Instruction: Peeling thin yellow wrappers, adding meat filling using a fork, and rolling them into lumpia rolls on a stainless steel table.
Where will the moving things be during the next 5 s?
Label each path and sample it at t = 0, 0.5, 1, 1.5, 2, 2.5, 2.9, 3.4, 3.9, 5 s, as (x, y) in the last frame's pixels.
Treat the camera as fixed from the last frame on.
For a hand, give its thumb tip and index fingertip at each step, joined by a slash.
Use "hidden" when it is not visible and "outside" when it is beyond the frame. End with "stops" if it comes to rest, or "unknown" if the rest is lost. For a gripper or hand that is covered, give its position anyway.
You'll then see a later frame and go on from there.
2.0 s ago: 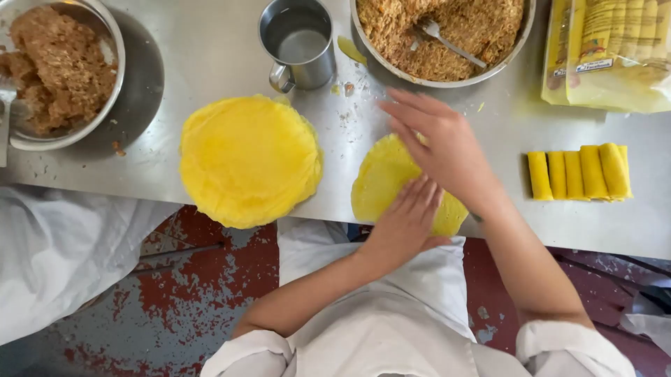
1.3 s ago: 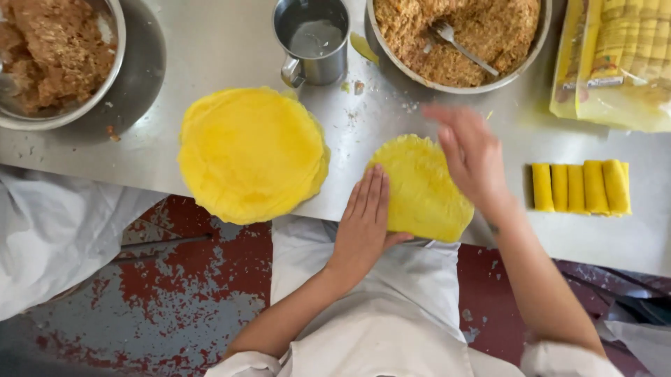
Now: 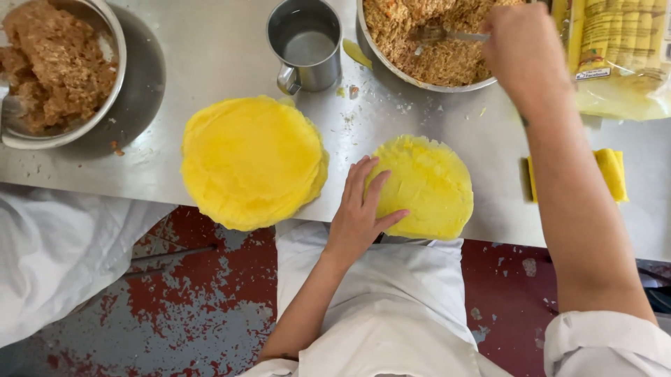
metal fork: (459, 36) (482, 6) (458, 21) (443, 32) (448, 22) (441, 215) (444, 212) (435, 206) (442, 199) (464, 49)
yellow lumpia wrapper: (421, 187) (420, 188) (419, 189) (420, 188) (421, 189) (415, 188) (416, 189) (416, 187) (415, 189) (412, 176)
left hand: (410, 209)/(390, 174) (406, 210)/(389, 177) (408, 209)/(390, 178) (408, 209)/(389, 177) (406, 208)/(392, 175) (404, 231)/(392, 186) (407, 231)/(394, 182) (410, 231)/(394, 182) (410, 233)/(393, 184) (414, 228)/(421, 188)
right hand: (506, 44)/(488, 28) (525, 36)/(499, 13) (474, 47)/(460, 19) (465, 43)/(446, 20) (472, 34)/(458, 14) (458, 229)/(443, 224) (453, 213)/(452, 211) (446, 209)/(444, 203) (452, 205)/(453, 202) (421, 217)/(419, 187)

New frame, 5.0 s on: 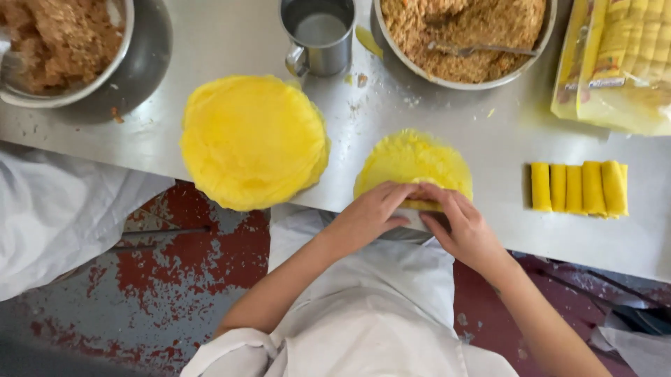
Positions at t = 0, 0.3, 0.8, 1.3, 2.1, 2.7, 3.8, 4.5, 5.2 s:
yellow lumpia wrapper: (414, 173) (420, 167) (422, 167) (423, 166) (420, 163) (422, 151) (423, 144) (433, 186) (564, 182)
left hand: (412, 226)/(423, 186) (391, 183)/(397, 178) (395, 176)/(380, 147) (411, 195)/(412, 177) (407, 188)/(417, 176) (413, 162)/(416, 164) (422, 147)/(420, 143) (416, 187)/(422, 160) (289, 167)/(275, 152)
right hand: (420, 216)/(420, 185) (456, 192)/(438, 182) (455, 186)/(465, 180) (439, 197)/(465, 193) (429, 194)/(424, 182) (430, 169)/(432, 162) (430, 152)/(426, 135) (428, 203)/(430, 177) (556, 190)/(593, 173)

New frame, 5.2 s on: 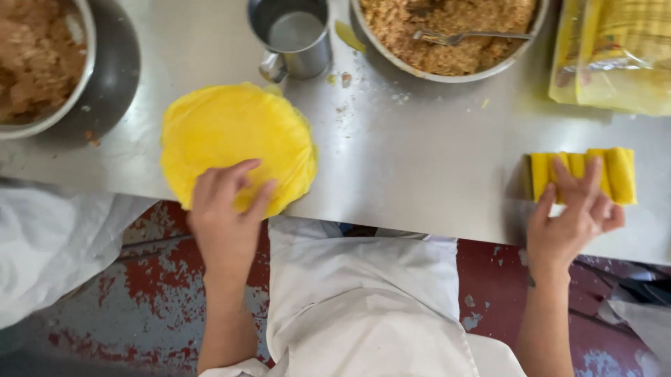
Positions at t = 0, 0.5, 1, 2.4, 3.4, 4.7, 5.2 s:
left hand: (274, 180)/(257, 166) (296, 174)/(292, 174) (270, 206)/(261, 190) (274, 189)/(273, 187) (276, 182)/(270, 172) (262, 158)/(266, 147) (268, 158)/(278, 141)
right hand: (558, 180)/(598, 161) (325, 187)/(317, 170) (316, 192)/(303, 170) (296, 179)/(304, 133) (287, 192)/(297, 135) (288, 186)/(287, 182) (288, 186)/(285, 182)

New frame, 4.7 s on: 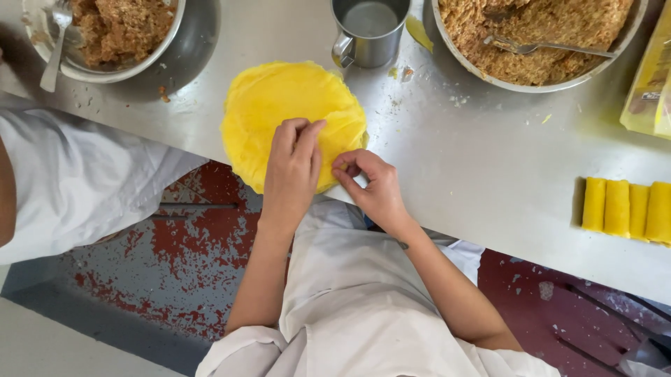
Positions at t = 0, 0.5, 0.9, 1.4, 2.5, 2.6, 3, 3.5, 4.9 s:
yellow lumpia wrapper: hidden hidden hidden hidden hidden hidden hidden (345, 187) (172, 229)
bunch of round yellow wrappers: (292, 126) (292, 126) (292, 126) (293, 130) (323, 159) (324, 161) (316, 167) (337, 182) (302, 154)
left hand: (318, 138)/(324, 127) (323, 138)/(336, 124) (322, 140)/(336, 124) (325, 116)/(320, 115) (352, 150)/(349, 136) (347, 153)/(346, 137) (366, 153)/(348, 129) (365, 166)/(375, 147) (123, 217)/(128, 219)
right hand: (334, 169)/(335, 165) (335, 170)/(333, 165) (337, 170)/(333, 167) (337, 173)/(340, 157) (359, 152)/(387, 122) (359, 155)/(386, 124) (356, 162)/(362, 144) (376, 173)/(382, 163) (343, 159)/(358, 119)

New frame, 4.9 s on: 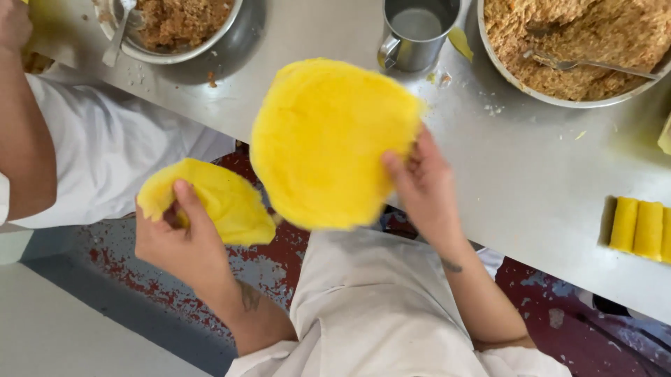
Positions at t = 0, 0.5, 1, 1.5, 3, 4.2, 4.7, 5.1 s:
metal fork: (587, 64) (587, 64) (587, 64) (587, 64) (587, 60) (573, 88) (570, 166) (509, 220)
yellow lumpia wrapper: (213, 201) (458, 262) (481, 186) (468, 199) (494, 199) (493, 197) (493, 192) (486, 190)
bunch of round yellow wrappers: (335, 147) (319, 129) stops
left hand: (173, 183)/(174, 186) (420, 236)/(437, 202) (485, 227)/(492, 175) (487, 278)/(496, 240) (485, 203)/(482, 166) (485, 208)/(483, 174) (458, 218)/(460, 186) (441, 214)/(461, 191)
right hand: (381, 150)/(398, 115) (480, 260)/(470, 234) (515, 192)/(514, 162) (375, 34)/(400, 29) (611, 50)/(607, 61) (586, 97)/(573, 81) (586, 186)/(576, 170) (516, 232)/(513, 225)

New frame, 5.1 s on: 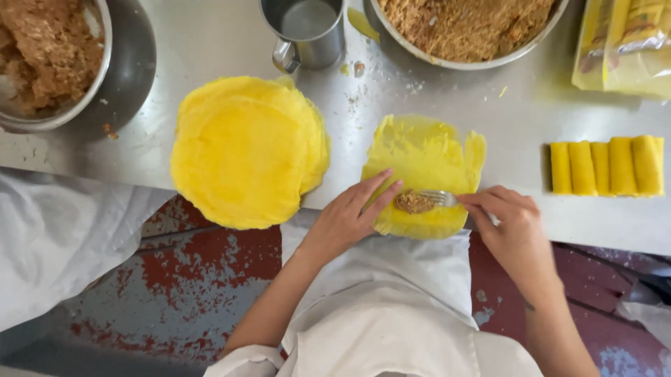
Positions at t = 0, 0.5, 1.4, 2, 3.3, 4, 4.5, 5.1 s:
metal fork: (453, 199) (435, 206) (502, 16) stops
yellow lumpia wrapper: (424, 176) (423, 177) (421, 158) (424, 158) (420, 153) (420, 152) (420, 144) (420, 135)
left hand: (389, 209)/(399, 183) (391, 214)/(395, 179) (423, 182)/(422, 146) (386, 182)/(391, 175) (414, 192)/(419, 184) (409, 189)/(416, 169) (411, 165)/(416, 156) (407, 148)/(411, 134)
right hand: (463, 206)/(459, 201) (440, 207)/(439, 203) (456, 167)/(452, 122) (460, 184)/(450, 179) (437, 188)/(454, 175) (432, 190)/(430, 174) (433, 170)/(437, 155) (439, 145)/(437, 138)

